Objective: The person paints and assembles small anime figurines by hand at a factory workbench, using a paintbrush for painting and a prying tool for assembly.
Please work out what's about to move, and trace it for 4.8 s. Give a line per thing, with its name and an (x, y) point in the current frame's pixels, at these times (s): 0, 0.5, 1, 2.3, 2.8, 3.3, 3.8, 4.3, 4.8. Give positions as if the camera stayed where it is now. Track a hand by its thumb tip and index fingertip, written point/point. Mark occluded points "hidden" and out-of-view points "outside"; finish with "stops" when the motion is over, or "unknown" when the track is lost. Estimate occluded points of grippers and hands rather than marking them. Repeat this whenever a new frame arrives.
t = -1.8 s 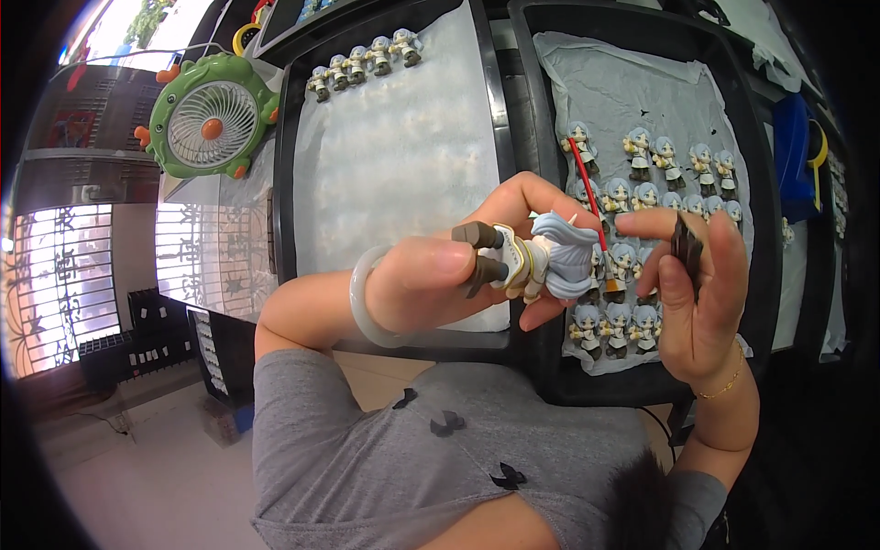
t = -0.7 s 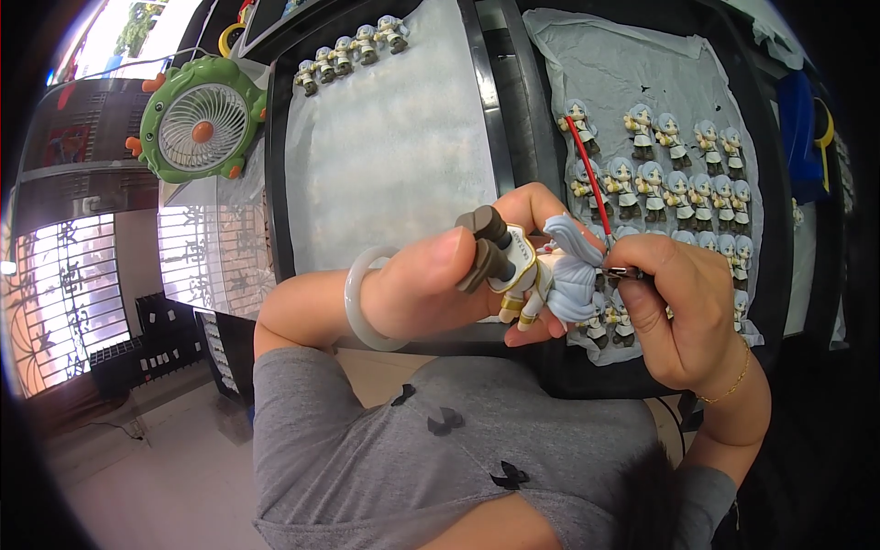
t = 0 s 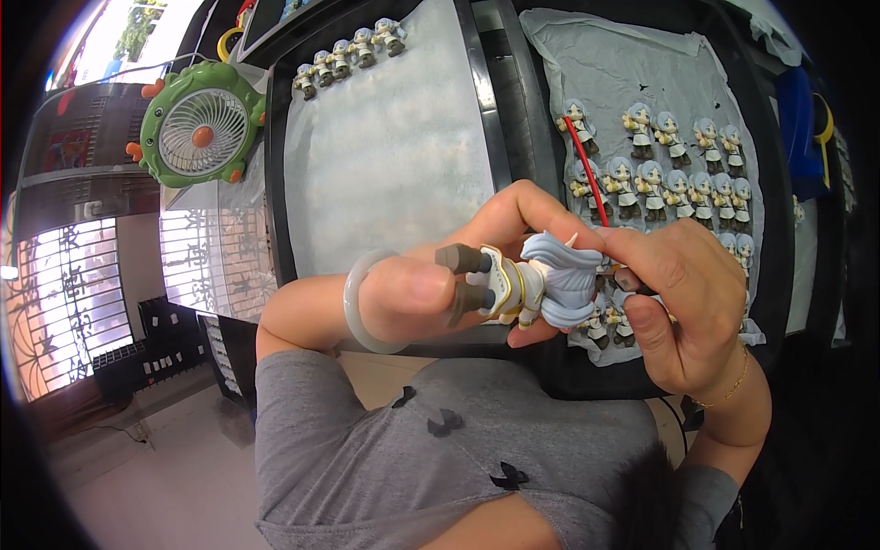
blue-haired anime figurine: (527, 282) (530, 285) (537, 284) (550, 296) (550, 262) (551, 266) (550, 250) stops
small black metal prying tool: (633, 280) (631, 280) (647, 283) (622, 285) (629, 260) (623, 260) (636, 260) (609, 270) (607, 269)
left hand: (442, 277)/(593, 239) (459, 307)/(588, 239) (463, 289)/(595, 241) (487, 340)/(595, 250) (468, 231)/(596, 241) (478, 254)/(592, 229) (447, 176)/(588, 240) (467, 172)/(577, 270) (429, 154)/(574, 248)
right hand: (628, 299)/(612, 237) (622, 290)/(610, 235) (605, 301)/(634, 273) (591, 304)/(632, 289) (628, 272)/(628, 244) (621, 270)/(617, 232) (629, 269)/(636, 240) (599, 282)/(637, 255) (609, 267)/(642, 249)

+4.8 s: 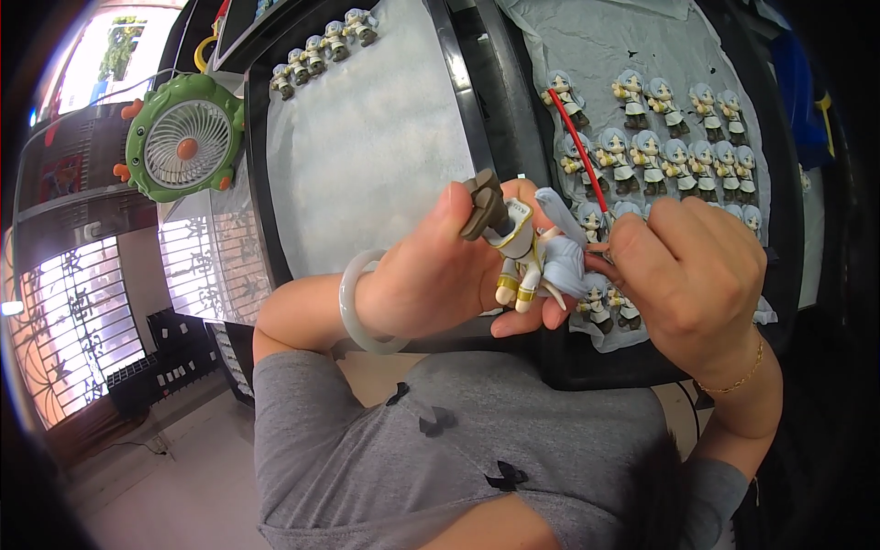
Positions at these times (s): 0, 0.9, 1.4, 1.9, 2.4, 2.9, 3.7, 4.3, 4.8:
blue-haired anime figurine: (528, 245) (573, 242) (569, 234) (322, 5) (375, 5) (370, 11) stops
red-handled paintbrush: (590, 170) (695, 141) (705, 119) (735, 117) (718, 115) (718, 120) (712, 128) (707, 129) (775, 109)
small black metal prying tool: (602, 254) (680, 166) (687, 157) (727, 145) (706, 151) (706, 159) (704, 164) (695, 171) (769, 136)
left hand: (383, 146)/(562, 234) (549, 302)/(596, 196) (539, 289)/(592, 200) (380, 30)/outside (400, 38)/outside (387, 44)/(372, 19) (308, 86)/(300, 52) (401, 39)/outside (440, 4)/outside
right hand: (604, 252)/(641, 230) (677, 159)/(652, 156) (680, 146)/(663, 142) (696, 139)/(687, 141) (675, 149)/(668, 153) (673, 157)/(667, 160) (670, 166)/(664, 170) (662, 171)/(659, 176) (731, 129)/(720, 134)

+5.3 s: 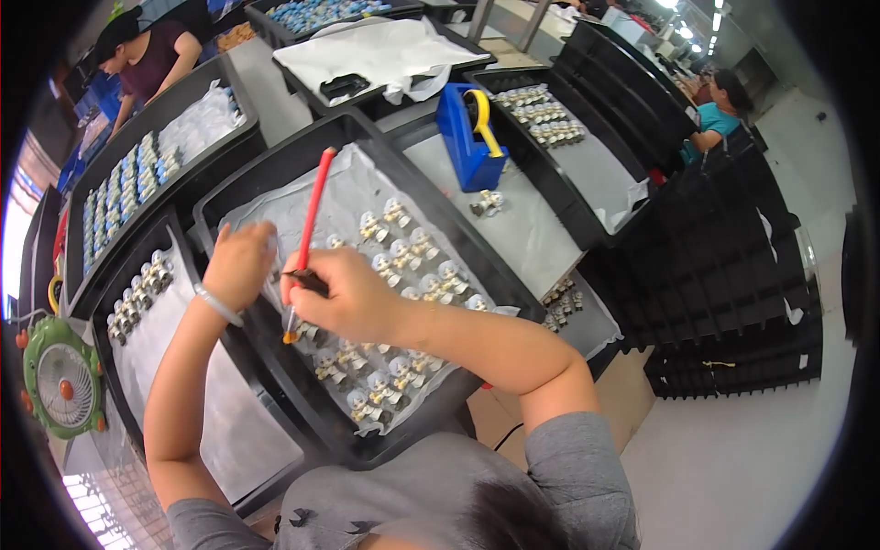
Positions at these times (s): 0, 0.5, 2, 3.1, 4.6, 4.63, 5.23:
blue-haired anime figurine: (265, 309) (227, 363) (205, 323) (166, 258) stops
blue-haired anime figurine: (325, 252) (325, 252) (325, 252) hidden (187, 387) (187, 391) (215, 385)
red-handled paintbrush: (307, 245) (329, 252) (320, 261) (278, 309) (322, 278) stops
small black metal prying tool: (309, 280) (345, 258) (342, 262) (305, 353) (338, 292) stops
left hand: (268, 260)/(269, 241) (244, 417)/(223, 301) (215, 365)/(192, 285) (316, 253)/(312, 238) (252, 416)/(204, 295) (257, 422)/(202, 300) (268, 409)/(238, 331)
right hand: (298, 294)/(297, 298) (328, 279)/(321, 285) (324, 278)/(319, 284) (302, 371)/(302, 360) (324, 314)/(318, 320) stops

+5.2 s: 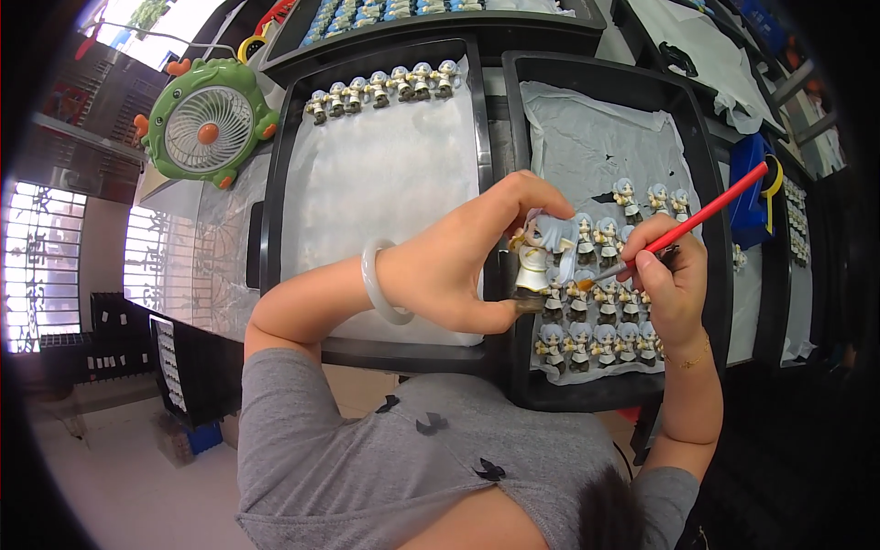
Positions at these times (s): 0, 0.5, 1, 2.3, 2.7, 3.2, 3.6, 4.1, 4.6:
blue-haired anime figurine: (540, 258) (532, 269) (421, 119) (522, 308) (522, 309) (524, 310) (524, 311) (522, 308) (520, 296)
red-handled paintbrush: (674, 234) (680, 236) (679, 236) (540, 200) stops
small black metal prying tool: (667, 253) (681, 251) (682, 250) (540, 295) (545, 296) stops
left hand: (509, 304)/(565, 213) (521, 304)/(539, 228) (436, 172)/(443, 104) (525, 356)/(477, 269) unknown
right hand: (640, 259)/(629, 258) (652, 252)/(641, 247) (653, 250)/(642, 247) (568, 310)/(547, 271) (561, 311)/(545, 270) (565, 314)/(547, 279) (568, 305)/(549, 275) stops

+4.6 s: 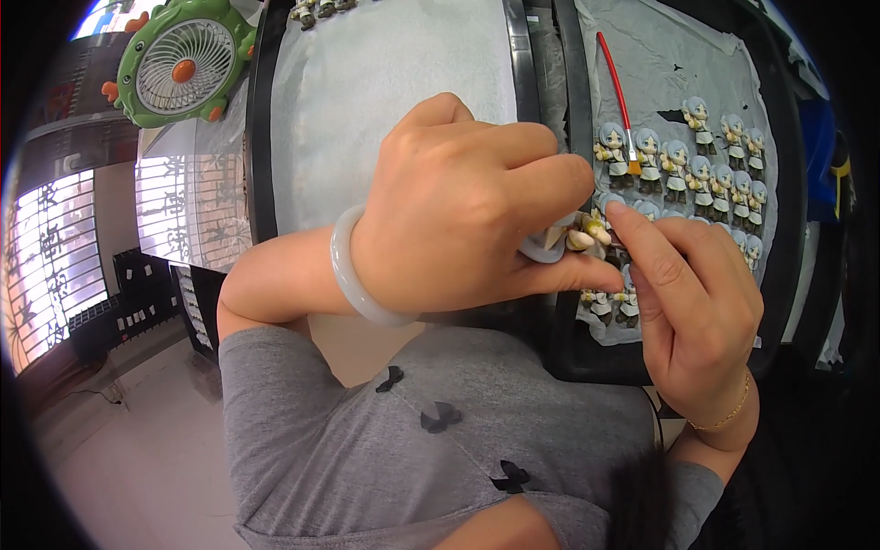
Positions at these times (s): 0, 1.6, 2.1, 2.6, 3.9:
left hand: (569, 299)/(546, 201) (568, 321)/(552, 213) (566, 321)/(550, 214) (568, 321)/(559, 219) (561, 349)/(552, 238)

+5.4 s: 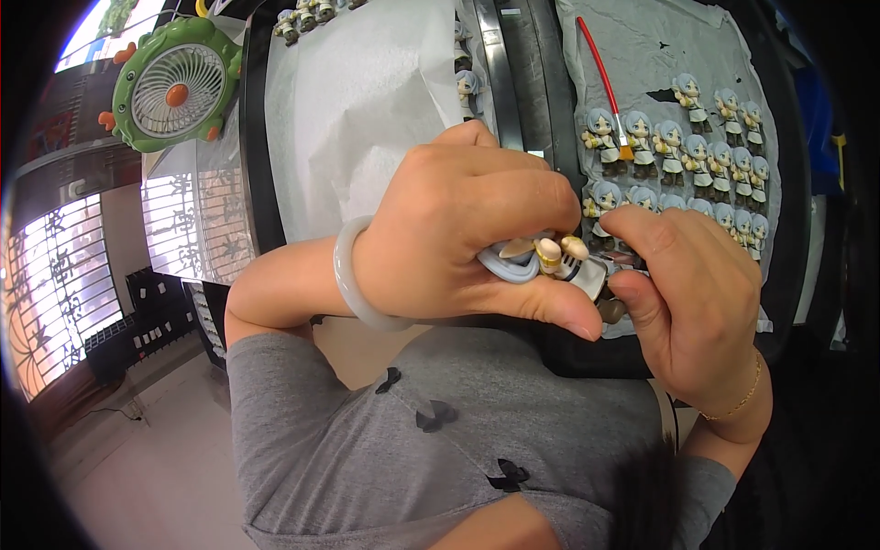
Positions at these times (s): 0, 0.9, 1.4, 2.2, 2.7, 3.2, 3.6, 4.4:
blue-haired anime figurine: (557, 261) (558, 263) (559, 264) (561, 239) (573, 232) (319, 83) (257, 62) (281, 183)
red-handled paintbrush: (608, 87) (608, 87) (608, 87) (608, 87) (802, 162) (732, 125) (515, 25) (547, 81)
small black metal prying tool: (619, 257) (624, 268) (617, 261) (623, 120) (782, 182) (686, 160) (570, 110) (447, 217)
white tissue paper sheet: (364, 121) (364, 121) (364, 121) (364, 121) (364, 121) (364, 121) (340, 79) (356, 161)
left hand: (543, 364)/(550, 239) (543, 365)/(550, 240) (544, 364)/(551, 241) (565, 334)/(572, 199) (584, 317)/(573, 204) unknown
right hand: (602, 278)/(621, 222) (599, 284)/(629, 250) (598, 280)/(624, 245) (613, 139)/(637, 134) (733, 166)/(725, 148) (649, 147)/(650, 153) (514, 132)/(557, 145) (474, 201)/(446, 195)

